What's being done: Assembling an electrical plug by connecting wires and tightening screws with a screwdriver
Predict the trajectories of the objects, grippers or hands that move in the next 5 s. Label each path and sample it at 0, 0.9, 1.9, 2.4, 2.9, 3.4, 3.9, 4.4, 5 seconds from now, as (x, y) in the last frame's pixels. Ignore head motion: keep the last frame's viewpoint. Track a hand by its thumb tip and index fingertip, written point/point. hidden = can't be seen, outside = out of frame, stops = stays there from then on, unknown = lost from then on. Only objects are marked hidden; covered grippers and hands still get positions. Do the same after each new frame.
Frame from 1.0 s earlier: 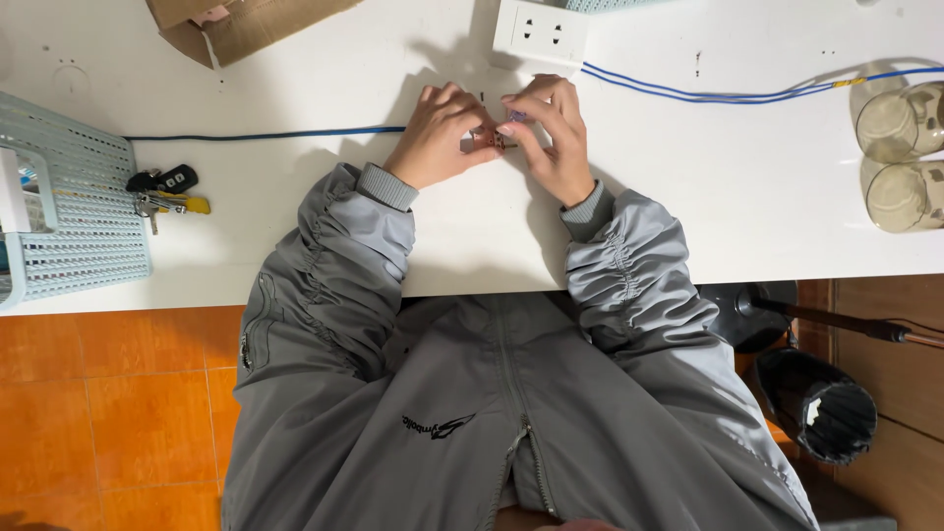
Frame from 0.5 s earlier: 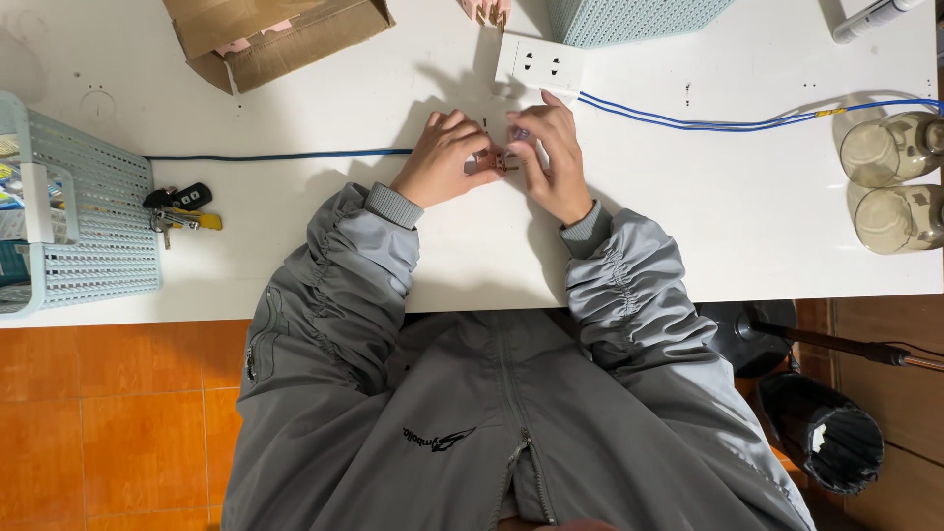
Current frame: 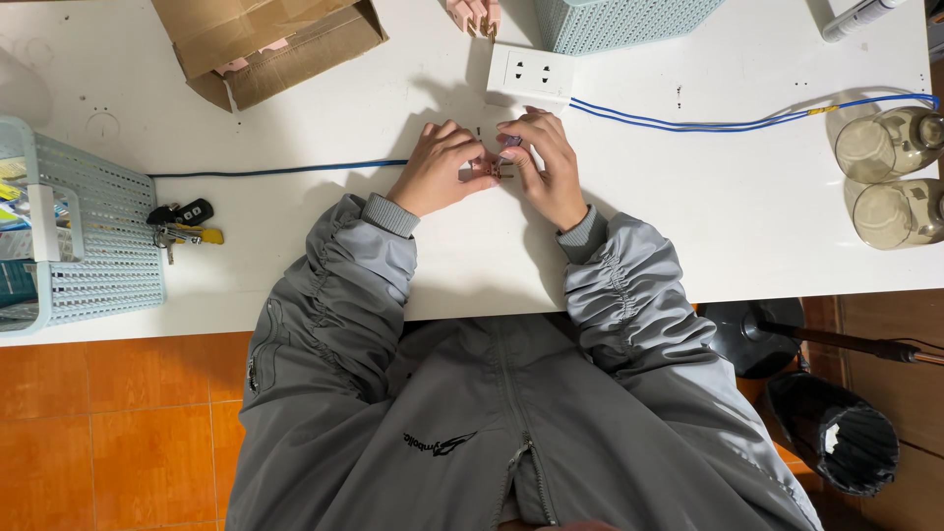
pink two-pin plug body: (490, 168) (488, 168) (488, 170) (491, 162) (494, 156) (448, 99) (444, 85) (481, 111) (491, 115)
pink plug cover: hidden (514, 136) (494, 167) (495, 159) (497, 154) hidden hidden hidden hidden
clear-handled screwdriver: (509, 142) (538, 139) (517, 160) (519, 158) (525, 154) (525, 147) (499, 132) (521, 143) (528, 143)
left hand: (498, 182)/(480, 168) (471, 141)/(473, 138) (486, 160)/(477, 156) (492, 159)/(491, 144) (489, 157)/(501, 143) (446, 116)/(445, 95) (445, 104)/(445, 89) (482, 130)/(491, 114) (485, 130)/(492, 117)
right hand: (505, 150)/(501, 127) (513, 151)/(523, 130) (488, 178)/(504, 157) (490, 173)/(498, 147) (489, 170)/(502, 143) (498, 146)/(505, 122) (484, 130)/(481, 130) (490, 125)/(489, 128) (495, 130)/(492, 128)

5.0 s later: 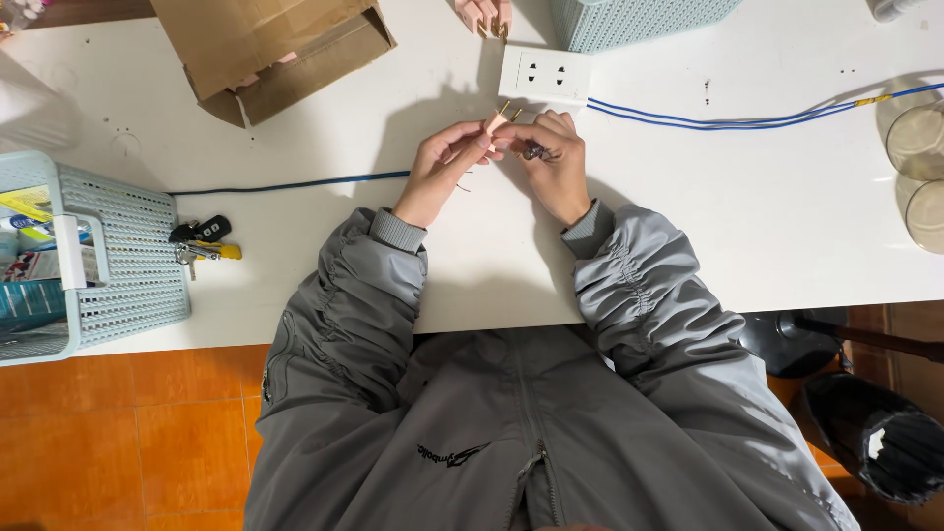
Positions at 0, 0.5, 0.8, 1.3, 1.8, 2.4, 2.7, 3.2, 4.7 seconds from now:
pink two-pin plug body: (497, 124) (500, 127) (458, 95) (454, 96) (456, 99) (457, 99) (466, 104) stops
clear-handled screwdriver: (537, 150) (541, 132) (565, 116) (515, 126) (514, 130) (503, 116) (514, 123) (512, 123) (504, 122)
left hand: (491, 139)/(499, 125) (491, 142)/(498, 127) (448, 112)/(455, 98) (441, 111)/(453, 98) (447, 114)/(453, 97) (453, 120)/(451, 109) (464, 123)/(457, 114) stops
right hand: (502, 138)/(499, 136) (498, 136)/(517, 109) (555, 110)/(543, 99) (513, 133)/(513, 120) (512, 135)/(513, 121) (518, 128)/(517, 110) (513, 134)/(526, 123) (516, 129)/(524, 124) (515, 126)/(515, 122)

